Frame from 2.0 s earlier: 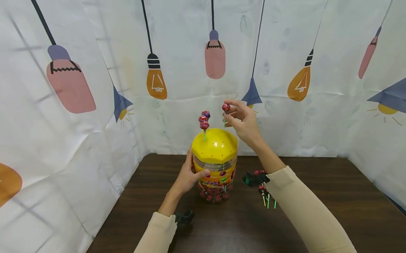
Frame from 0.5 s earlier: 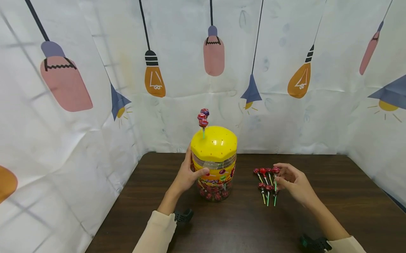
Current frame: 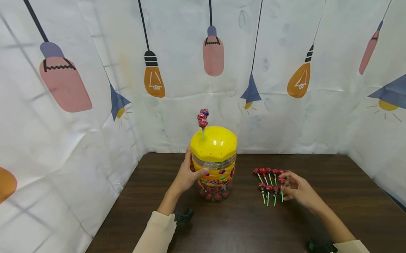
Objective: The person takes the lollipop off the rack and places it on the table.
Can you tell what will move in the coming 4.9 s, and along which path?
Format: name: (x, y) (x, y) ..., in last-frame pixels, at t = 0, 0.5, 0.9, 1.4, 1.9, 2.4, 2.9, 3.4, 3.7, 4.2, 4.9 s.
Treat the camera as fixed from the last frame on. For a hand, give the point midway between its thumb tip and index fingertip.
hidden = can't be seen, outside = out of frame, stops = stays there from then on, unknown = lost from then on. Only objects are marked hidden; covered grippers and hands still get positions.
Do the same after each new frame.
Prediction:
red lollipop with green stick: (282, 183) (285, 188) (282, 193) stops
red lollipop with green stick: (203, 125) (203, 125) (203, 125) (203, 125) (203, 125) (203, 125) (202, 125) (203, 121) (212, 115) (228, 125) (264, 152)
right hand: (276, 184) (278, 189) (278, 194) (277, 185) (246, 153) (210, 125) (195, 124) (197, 119) (206, 114) (222, 124) (260, 153)

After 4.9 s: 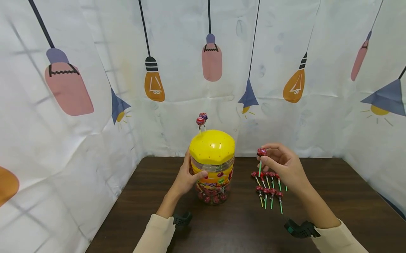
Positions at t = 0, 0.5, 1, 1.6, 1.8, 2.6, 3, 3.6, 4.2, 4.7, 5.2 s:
red lollipop with green stick: (261, 155) (282, 179) (288, 188) (286, 195) stops
purple lollipop with white stick: (204, 117) (204, 117) (204, 117) (204, 117) (204, 117) (204, 117) (204, 117) (204, 117) (204, 117) (207, 112) (219, 116)
right hand: (257, 155) (279, 178) (284, 188) (282, 195) (282, 196) (281, 185) (253, 162) (207, 121) (197, 117) (200, 109) (213, 113)

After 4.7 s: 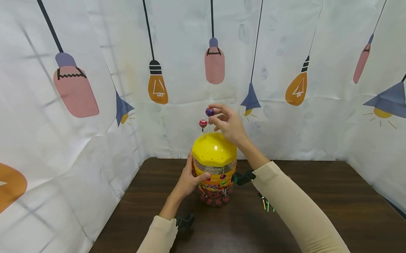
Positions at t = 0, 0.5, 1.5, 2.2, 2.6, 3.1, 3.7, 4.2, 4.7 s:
purple lollipop with white stick: (209, 114) (222, 118) (253, 150) (275, 170) (287, 181) (297, 184) (299, 192) (298, 196) (297, 197)
right hand: (203, 112) (216, 116) (248, 148) (270, 169) (282, 180) (292, 184) (293, 193) (292, 196) (291, 196)

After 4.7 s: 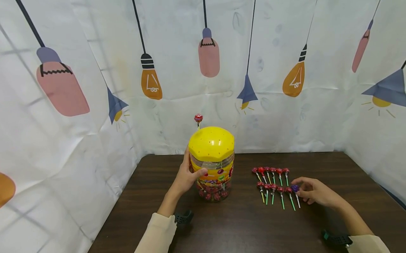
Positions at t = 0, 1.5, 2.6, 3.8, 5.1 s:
red lollipop with pale yellow stick: (199, 121) (199, 121) (198, 120) (215, 118) (283, 159)
right hand: (290, 190) (260, 148) (191, 117) (207, 117) (278, 158)

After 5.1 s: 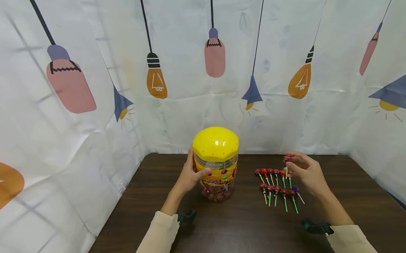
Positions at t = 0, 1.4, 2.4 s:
red lollipop with pale yellow stick: (287, 161) (299, 178) (298, 181)
right hand: (282, 160) (294, 178) (294, 182)

